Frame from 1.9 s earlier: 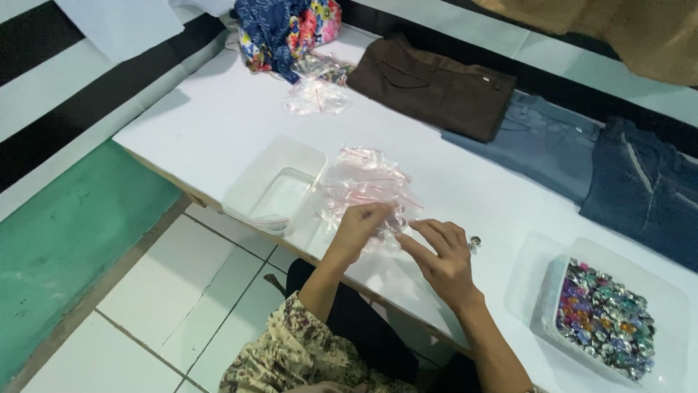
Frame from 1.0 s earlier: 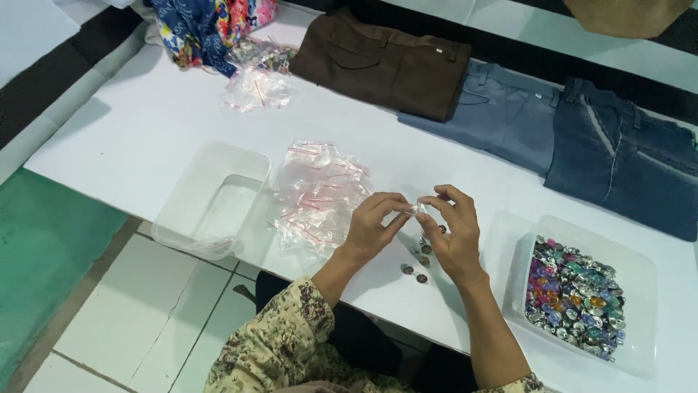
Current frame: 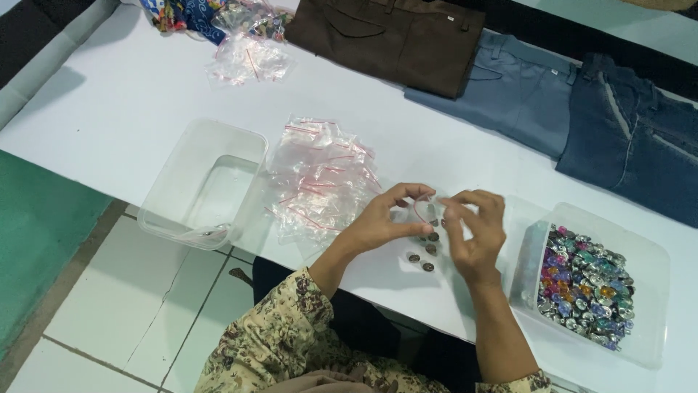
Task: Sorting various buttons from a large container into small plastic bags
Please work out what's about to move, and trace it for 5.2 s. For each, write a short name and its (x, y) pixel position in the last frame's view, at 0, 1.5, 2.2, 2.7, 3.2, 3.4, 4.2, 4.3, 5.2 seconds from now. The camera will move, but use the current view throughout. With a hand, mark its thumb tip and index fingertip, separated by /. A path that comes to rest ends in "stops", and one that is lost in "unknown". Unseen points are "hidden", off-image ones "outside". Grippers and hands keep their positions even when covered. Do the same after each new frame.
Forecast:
round metallic button: (444, 223) (444, 223) (444, 223) (446, 220) (443, 204) hidden hidden hidden hidden
right hand: (451, 208)/(440, 206) (453, 211)/(442, 205) (461, 211)/(447, 211) (447, 222)/(448, 217) (450, 209)/(447, 201) (461, 204)/(455, 198) (455, 207)/(458, 199) (459, 202)/(461, 196) (447, 211)/(440, 207)

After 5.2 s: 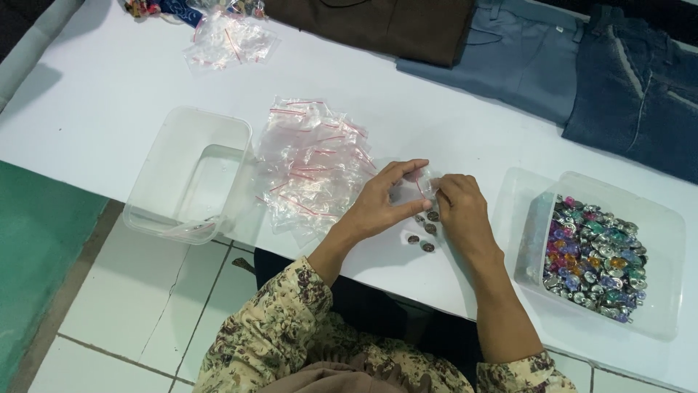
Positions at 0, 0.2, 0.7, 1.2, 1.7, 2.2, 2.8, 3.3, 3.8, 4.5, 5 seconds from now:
round metallic button: (430, 228) (430, 228) (430, 228) (430, 228) (430, 228) (430, 228) (430, 228) (430, 228) (430, 228) (428, 224) (437, 187)
round metallic button: (435, 188) (447, 174) hidden hidden hidden hidden hidden hidden hidden hidden hidden
left hand: (430, 207)/(424, 163) (430, 207)/(425, 163) (429, 208)/(424, 163) (430, 208)/(425, 163) (429, 211)/(425, 166) (427, 204)/(422, 160) (432, 213)/(429, 167) (423, 196)/(415, 152) (430, 212)/(427, 167) (420, 196)/(412, 153) (430, 214)/(428, 169)
right hand: (440, 188)/(434, 184) (454, 176)/(447, 167) (442, 184)/(441, 178) (431, 202)/(430, 199) (445, 181)/(439, 175) (428, 221)/(423, 214) (456, 183)/(452, 175) (413, 223)/(413, 214) (448, 184)/(448, 176) (429, 228)/(421, 216) (445, 190)/(442, 181)

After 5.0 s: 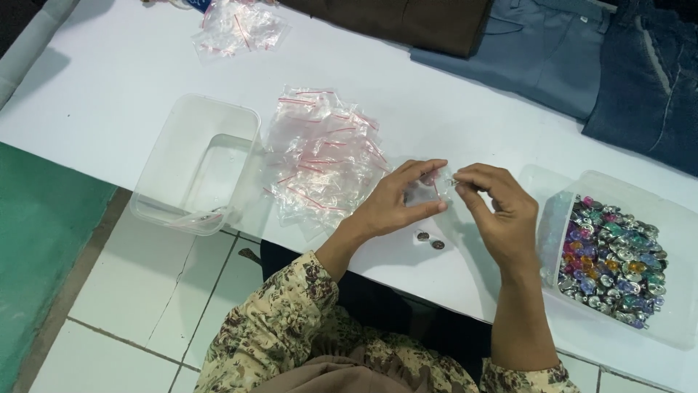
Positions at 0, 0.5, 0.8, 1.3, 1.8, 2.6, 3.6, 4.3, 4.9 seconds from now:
small clear zip bag: (429, 186) (404, 163) (408, 165) (428, 185) (408, 161) (433, 182) (467, 185) (466, 183) (464, 180)
round metallic button: (423, 236) (420, 233) (428, 221) hidden hidden hidden hidden hidden hidden
left hand: (443, 209)/(442, 162) (424, 176)/(410, 131) (428, 180)/(416, 134) (443, 209)/(443, 161) (424, 176)/(415, 130) (437, 192)/(449, 163) (441, 187)/(442, 180) (447, 209)/(444, 196) (447, 214)/(448, 193)
right hand: (459, 185)/(457, 176) (422, 244)/(417, 226) (433, 223)/(425, 212) (458, 184)/(456, 176) (436, 247)/(427, 236) (476, 179)/(476, 171) (436, 192)/(440, 185) (444, 185)/(449, 188) (448, 186)/(451, 190)

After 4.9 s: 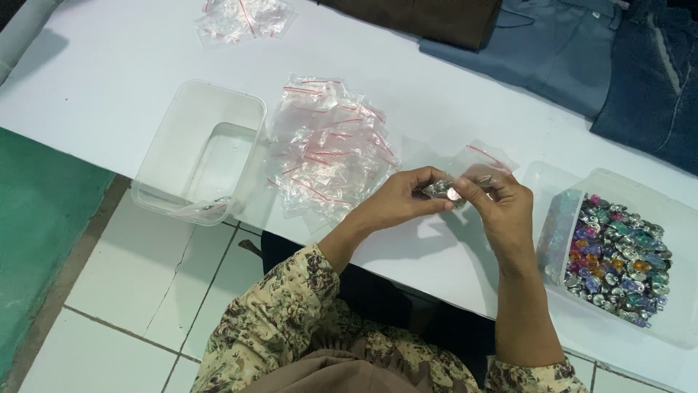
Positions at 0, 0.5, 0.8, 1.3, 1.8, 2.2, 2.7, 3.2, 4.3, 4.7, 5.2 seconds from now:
small clear zip bag: (470, 175) (467, 177) (467, 168) (467, 173) (468, 169) (464, 175) (461, 171) (456, 169) (455, 166) (460, 167) (466, 165)
left hand: (452, 209)/(453, 188) (451, 204)/(444, 197) (448, 195)/(445, 189) (446, 181)/(447, 181) (446, 183)/(444, 183) (450, 189)/(446, 182) (445, 183)/(443, 182) (445, 180)/(443, 182) (442, 177)/(436, 185) (446, 180)/(440, 186) (450, 186)/(448, 180)

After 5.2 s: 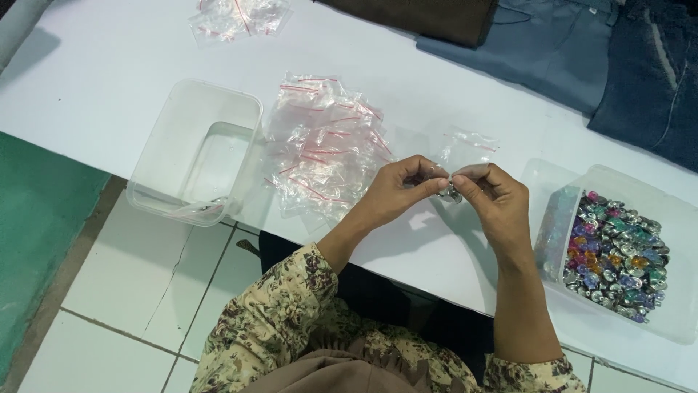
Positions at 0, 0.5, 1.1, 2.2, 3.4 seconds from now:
small clear zip bag: (464, 162) (466, 166) (466, 173) (437, 181) (195, 164)
left hand: (448, 183)/(445, 177) (450, 186)/(446, 179) (450, 189)/(448, 184) (438, 179)/(439, 170) (207, 226)/(203, 205)
right hand: (450, 176)/(450, 177) (474, 170)/(473, 170) (453, 178)/(457, 175) (437, 186)/(442, 180) (204, 165)/(209, 152)

